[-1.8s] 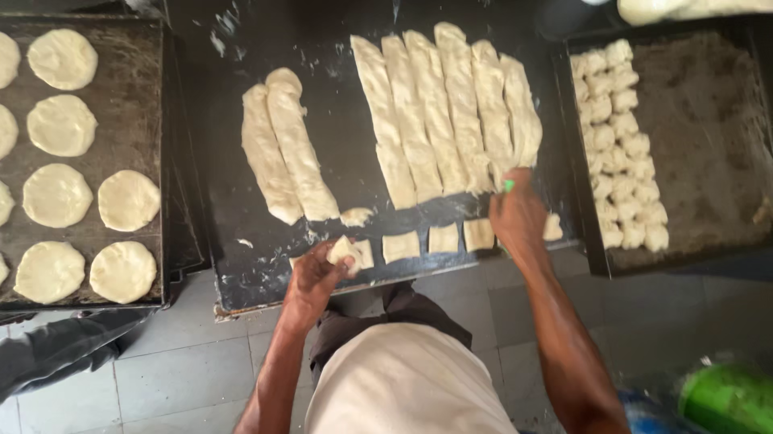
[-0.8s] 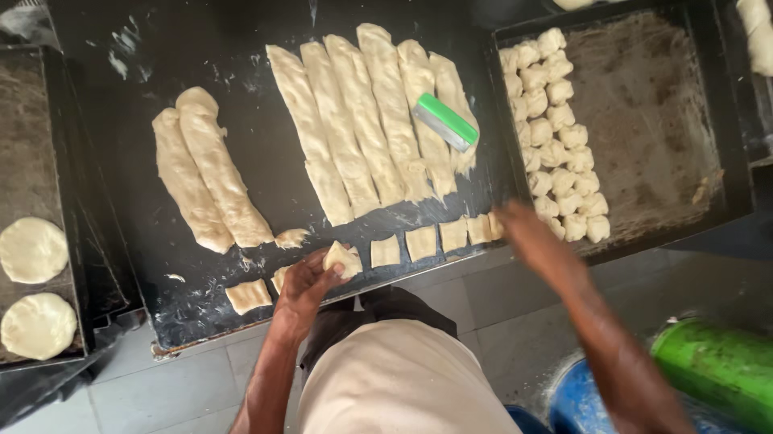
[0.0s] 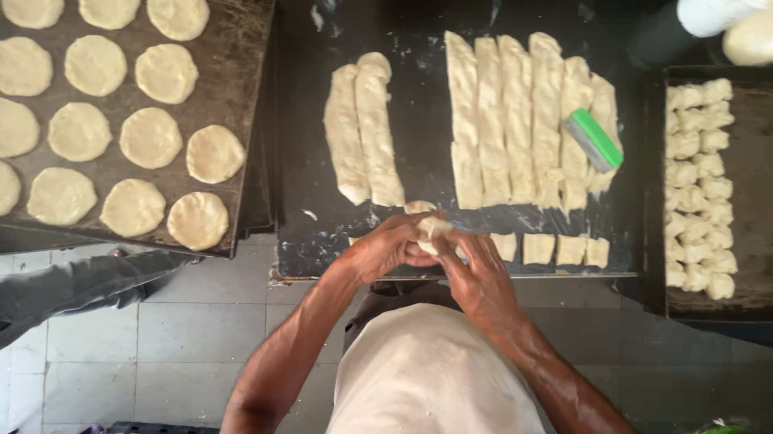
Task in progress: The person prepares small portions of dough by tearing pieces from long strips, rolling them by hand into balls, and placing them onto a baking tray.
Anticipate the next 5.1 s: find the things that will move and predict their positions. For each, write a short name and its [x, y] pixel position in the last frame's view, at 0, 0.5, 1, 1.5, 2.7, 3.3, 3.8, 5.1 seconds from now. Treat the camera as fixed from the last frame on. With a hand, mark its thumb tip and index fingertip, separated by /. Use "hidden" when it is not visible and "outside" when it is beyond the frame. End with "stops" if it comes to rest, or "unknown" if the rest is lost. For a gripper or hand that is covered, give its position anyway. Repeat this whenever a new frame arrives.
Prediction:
small dough piece: [432, 234] [427, 227] [522, 218] outside [720, 91] stops
small dough piece: [571, 250] [571, 250] [571, 250] [571, 250] [578, 173] [546, 235] [487, 231] [721, 111]
small dough piece: [597, 252] [597, 252] [597, 252] [597, 252] [591, 195] [565, 249] hidden hidden
left hand: [429, 234]/[445, 218] [423, 238]/[435, 209] [513, 224]/[521, 221] [661, 155]/[700, 142] [576, 168]/[580, 162] [552, 238]/[561, 220] [489, 229]/[505, 217] [511, 206]/[517, 195]
right hand: [446, 262]/[434, 237] [434, 243]/[430, 235] [521, 248]/[530, 218] outside [572, 221]/[584, 212] [568, 254]/[573, 238] [503, 246]/[510, 231] [705, 119]/[759, 108]

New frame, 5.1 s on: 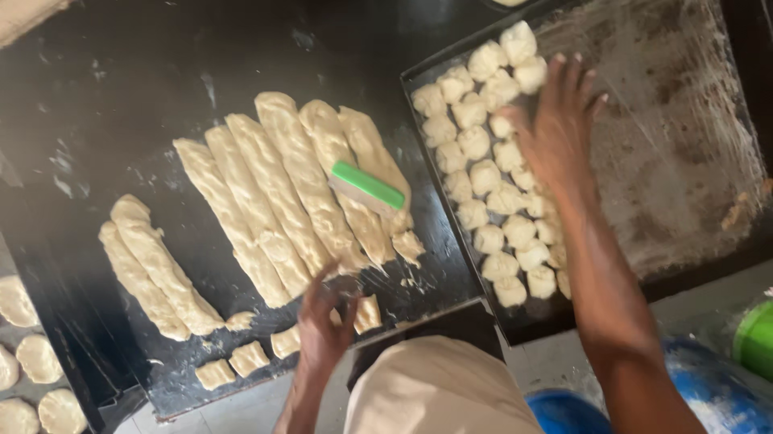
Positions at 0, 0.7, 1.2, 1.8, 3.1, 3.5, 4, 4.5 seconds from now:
small dough piece: [367, 313] [343, 311] [348, 334] [339, 360] [584, 113] [533, 103] stops
small dough piece: [337, 349] [337, 349] [337, 349] [337, 349] [337, 349] [333, 326] [331, 365] [284, 386]
left hand: [354, 299]/[355, 284] [335, 321]/[341, 289] [347, 362]/[344, 315] [339, 383]/[336, 362] [328, 286]/[329, 268] [332, 334]/[339, 320] [336, 361]/[344, 336] [293, 383]/[302, 357]
right hand: [509, 97]/[561, 53] [408, 252]/[400, 242] [354, 341]/[342, 294] [359, 367]/[348, 341] [585, 114]/[589, 98] [483, 225]/[479, 215] [401, 259]/[394, 247] [356, 212]/[344, 202]

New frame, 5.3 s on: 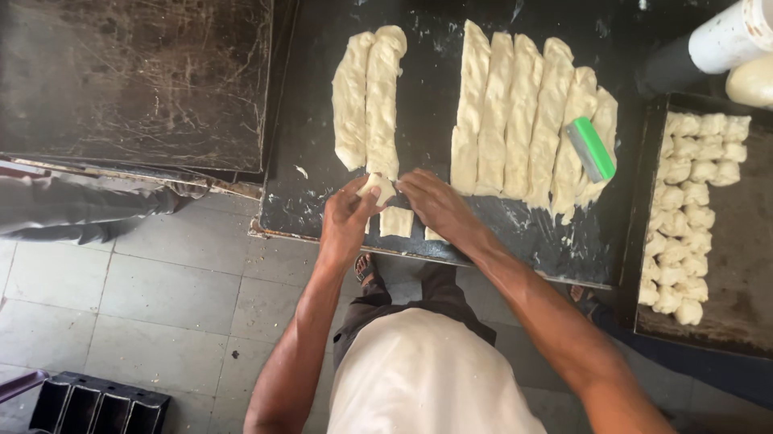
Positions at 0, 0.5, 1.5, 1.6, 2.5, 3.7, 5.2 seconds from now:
small dough piece: [377, 188] [454, 226] [501, 237] [501, 222] [667, 233] [732, 202] [732, 202]
small dough piece: [434, 234] [434, 234] [434, 234] [434, 234] [434, 234] [480, 247] [551, 264]
left hand: [375, 192]/[374, 180] [445, 254]/[449, 200] [502, 244]/[503, 230] [501, 232]/[501, 215] [601, 213]/[637, 202] [470, 252]/[473, 242] [542, 259]/[553, 261]
right hand: [410, 201]/[399, 187] [461, 231]/[467, 195] [566, 218]/[570, 207] [555, 238]/[555, 230] [689, 235]/[683, 224] [542, 229]/[546, 220] [546, 286]/[557, 271]

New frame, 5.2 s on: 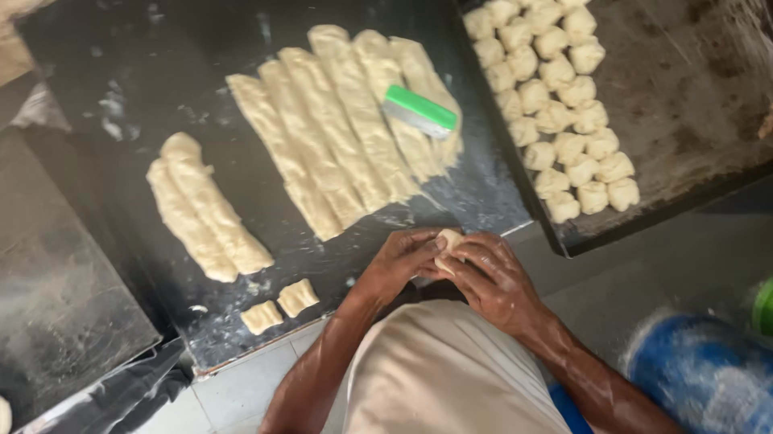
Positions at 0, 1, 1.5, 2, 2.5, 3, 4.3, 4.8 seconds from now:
small dough piece: [448, 242] [591, 84] stops
small dough piece: [297, 297] [281, 284] [376, 258] [402, 275] [404, 282] [470, 251] [599, 116] [599, 116]
small dough piece: [261, 317] [261, 317] [261, 317] [261, 317] [261, 317] [261, 317] [284, 293] [346, 239]
left hand: [438, 243]/[455, 232] [267, 293]/[274, 278] [376, 271]/[381, 247] [406, 296]/[413, 265] [407, 298]/[406, 272] [455, 256]/[466, 237] [290, 299]/[277, 271] [343, 238]/[339, 221]
right hand: [446, 276]/[441, 260] [444, 202]/[443, 185] [455, 192]/[452, 182] [406, 276]/[401, 252] [422, 284]/[420, 262] [464, 269]/[464, 249] [410, 181]/[395, 158] [427, 244]/[414, 229]

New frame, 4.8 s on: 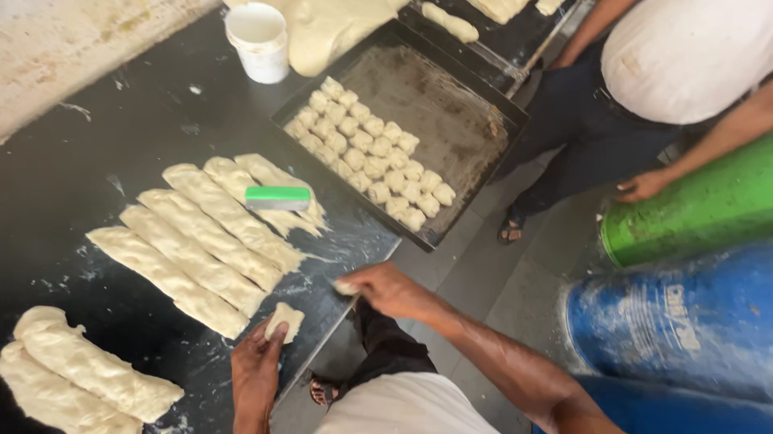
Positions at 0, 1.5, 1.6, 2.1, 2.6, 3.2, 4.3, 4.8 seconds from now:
small dough piece: [284, 322] [399, 236] [438, 191] hidden hidden [438, 144] stops
long dough strip: [167, 282] [167, 282] [167, 282] [167, 282] [218, 288] [223, 364] [284, 369] [298, 362]
left hand: [283, 330]/[275, 321] [377, 253]/[381, 227] [367, 231]/[371, 209] outside/[212, 426] outside [266, 354]/[203, 323] [304, 379]/[273, 363] outside
right hand: [354, 288]/[337, 282] [396, 223]/[385, 223] [445, 183]/[430, 187] [412, 140]/[418, 102] [144, 257]/[146, 240] [256, 377]/[189, 335] [340, 351]/[331, 273] outside/[269, 397]

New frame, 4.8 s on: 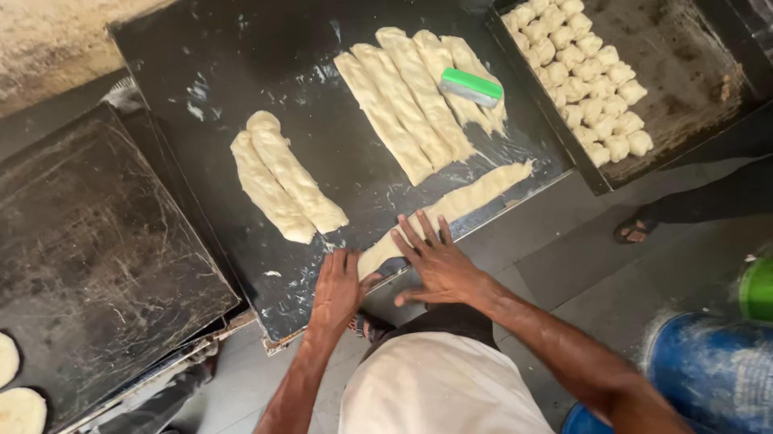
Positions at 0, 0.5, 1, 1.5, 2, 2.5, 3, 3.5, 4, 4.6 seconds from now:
green-handled dough scraper: [471, 88] [473, 78] [390, 240] [412, 235] [490, 152] [516, 124] [484, 66] stops
small dough piece: hidden hidden hidden [369, 266] [371, 246] [403, 216] [431, 179] [460, 169] [445, 191] [428, 198]
left hand: [380, 279]/[359, 251] [380, 288]/[348, 252] [391, 277]/[366, 248] [372, 277]/[362, 257] [378, 248]/[359, 228] [412, 222]/[397, 215] [436, 178]/[425, 172] [464, 173]/[456, 161] [441, 194]/[452, 178] [434, 200]/[430, 185]
right hand: [395, 298]/[397, 231] [458, 106]/[469, 73] [370, 231]/[365, 214] [394, 223]/[392, 204] [481, 162]/[487, 136] [507, 139]/[517, 110] [521, 59]/[510, 48] [493, 181]/[488, 168] [458, 213]/[446, 197] [451, 209]/[444, 205]

